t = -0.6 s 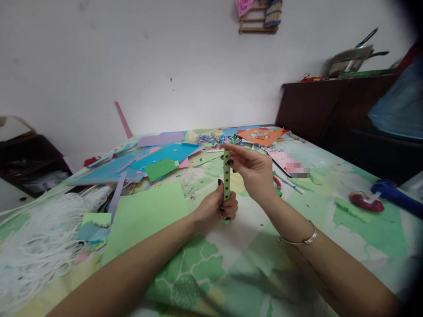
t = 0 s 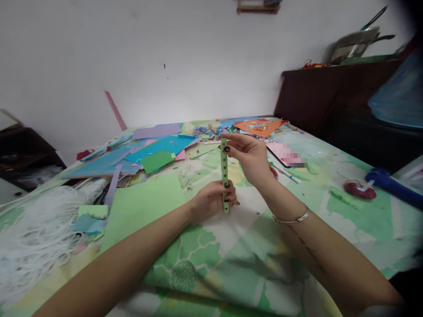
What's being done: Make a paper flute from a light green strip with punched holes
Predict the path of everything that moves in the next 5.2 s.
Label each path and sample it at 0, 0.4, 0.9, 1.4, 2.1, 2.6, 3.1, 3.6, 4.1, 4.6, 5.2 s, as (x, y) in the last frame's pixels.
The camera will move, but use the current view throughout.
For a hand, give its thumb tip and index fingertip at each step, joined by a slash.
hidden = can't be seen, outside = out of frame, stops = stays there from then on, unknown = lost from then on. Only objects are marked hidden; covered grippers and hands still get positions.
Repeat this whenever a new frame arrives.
light green rolled paper flute with holes: (225, 176) (226, 176) (222, 176) (221, 174) (222, 174) (223, 176) (224, 176) (224, 176) (221, 176) (214, 169) (219, 172)
left hand: (231, 190)/(226, 193) (232, 209)/(226, 194) (221, 170)/(220, 194) (216, 168)/(219, 191) (218, 168)/(219, 192) (222, 168)/(220, 193) (222, 170)/(220, 196) (220, 170)/(220, 196) (217, 169)/(218, 194) (208, 165)/(214, 190) (229, 186)/(224, 163)
right hand: (224, 149)/(223, 136) (225, 149)/(223, 134) (223, 150)/(223, 139) (221, 153)/(217, 148) (222, 152)/(221, 145) (224, 148)/(224, 144) (225, 151)/(221, 141) (227, 150)/(225, 136) (222, 157)/(221, 143) (213, 170)/(211, 161) (218, 167)/(214, 160)

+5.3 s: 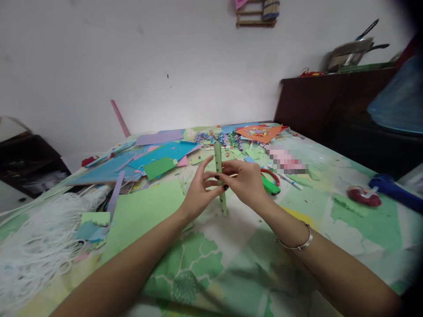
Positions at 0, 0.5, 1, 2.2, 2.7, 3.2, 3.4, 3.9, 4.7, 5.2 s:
light green rolled paper flute with holes: (220, 179) (217, 180) (218, 183) (213, 187) (213, 189) (221, 197) (221, 198) (223, 208) (224, 211) (224, 212)
blue hot glue gun: (385, 185) (385, 185) (385, 185) hidden hidden (377, 191) (285, 193) (267, 183) (268, 192) (269, 193)
left hand: (227, 189)/(215, 158) (224, 190)/(206, 147) (225, 187)/(200, 147) (216, 186)/(194, 150) (216, 188)/(197, 150) (224, 197)/(205, 153) (226, 202)/(207, 153) (227, 212)/(212, 156) (226, 214)/(213, 156) (226, 215)/(214, 157)

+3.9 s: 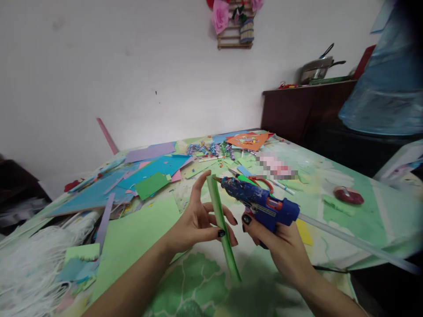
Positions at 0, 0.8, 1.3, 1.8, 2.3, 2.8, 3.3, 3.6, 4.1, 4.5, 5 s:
light green rolled paper flute with holes: (222, 226) (223, 230) stops
blue hot glue gun: (261, 203) (262, 209) (264, 211) (261, 205) (266, 209) (265, 212) (263, 212) (264, 211) (265, 220) (266, 213) (265, 216)
right hand: (244, 217)/(246, 225) (247, 223)/(250, 234) (247, 224)/(252, 236) (247, 220)/(246, 229) (248, 221)/(242, 225) (247, 221)/(241, 226) (246, 225)/(246, 231) (246, 227)/(246, 227) (250, 233)/(251, 238) (249, 228)/(247, 230) (249, 230)/(250, 237)

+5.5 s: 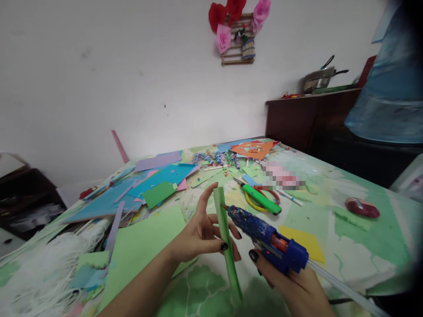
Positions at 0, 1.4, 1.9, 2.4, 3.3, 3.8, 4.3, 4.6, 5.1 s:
light green rolled paper flute with holes: (227, 243) (226, 238) (224, 235) (224, 233) (224, 231) (222, 220) (218, 225) (222, 238) (227, 245)
blue hot glue gun: (268, 239) (269, 241) (268, 250) (268, 255) (269, 257) (299, 263) (259, 233) (244, 236) (244, 236)
left hand: (229, 246)/(212, 184) (228, 244)/(207, 183) (226, 238)/(204, 181) (224, 234)/(204, 180) (225, 231)/(205, 179) (223, 222)/(200, 177) (219, 223)/(194, 176) (221, 235)/(204, 179) (228, 243)/(213, 187)
right hand: (254, 250)/(258, 262) (256, 253)/(251, 248) (256, 261)/(256, 263) (258, 266)/(257, 267) (260, 267)/(265, 276) (282, 268)/(278, 260) (275, 246)/(269, 234) (255, 229)/(243, 216) (223, 190)/(224, 182)

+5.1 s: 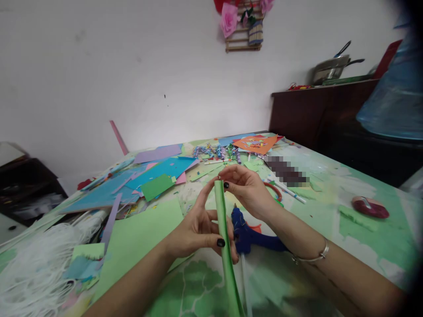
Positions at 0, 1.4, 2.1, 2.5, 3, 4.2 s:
light green rolled paper flute with holes: (225, 243) (229, 244) (232, 245) (229, 236) (229, 237) (226, 232)
left hand: (225, 242)/(211, 181) (231, 246)/(217, 183) (234, 247)/(218, 184) (230, 236)/(210, 178) (232, 238)/(212, 178) (228, 232)/(207, 176)
right hand: (223, 185)/(223, 176) (226, 185)/(227, 183) (226, 184)/(226, 187) (222, 193)/(221, 183) (222, 193)/(220, 185) (219, 199)/(221, 195)

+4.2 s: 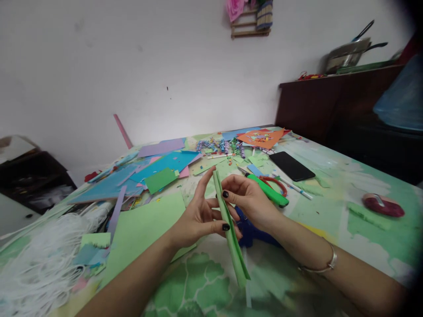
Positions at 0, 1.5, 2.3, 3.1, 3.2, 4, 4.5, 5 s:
light green rolled paper flute with holes: (229, 226) (222, 194) (222, 190) (220, 188) (226, 191) (215, 193) (210, 189) (215, 196)
blue hot glue gun: (246, 230) (246, 230) (246, 230) (246, 230) (246, 230) (246, 230) (261, 218) (273, 232)
left hand: (230, 226)/(210, 169) (208, 195)/(203, 189) (205, 190)/(201, 193) (200, 184)/(189, 186) (204, 186)/(194, 180) (212, 193)/(228, 198) (207, 188)/(218, 200) (213, 190)/(219, 207)
right hand: (222, 193)/(223, 189) (223, 199)/(216, 193) (223, 195)/(217, 189) (232, 191)/(227, 186) (233, 193)/(229, 190) (265, 245)/(260, 224) (274, 228)/(265, 219) (263, 250)/(267, 251)

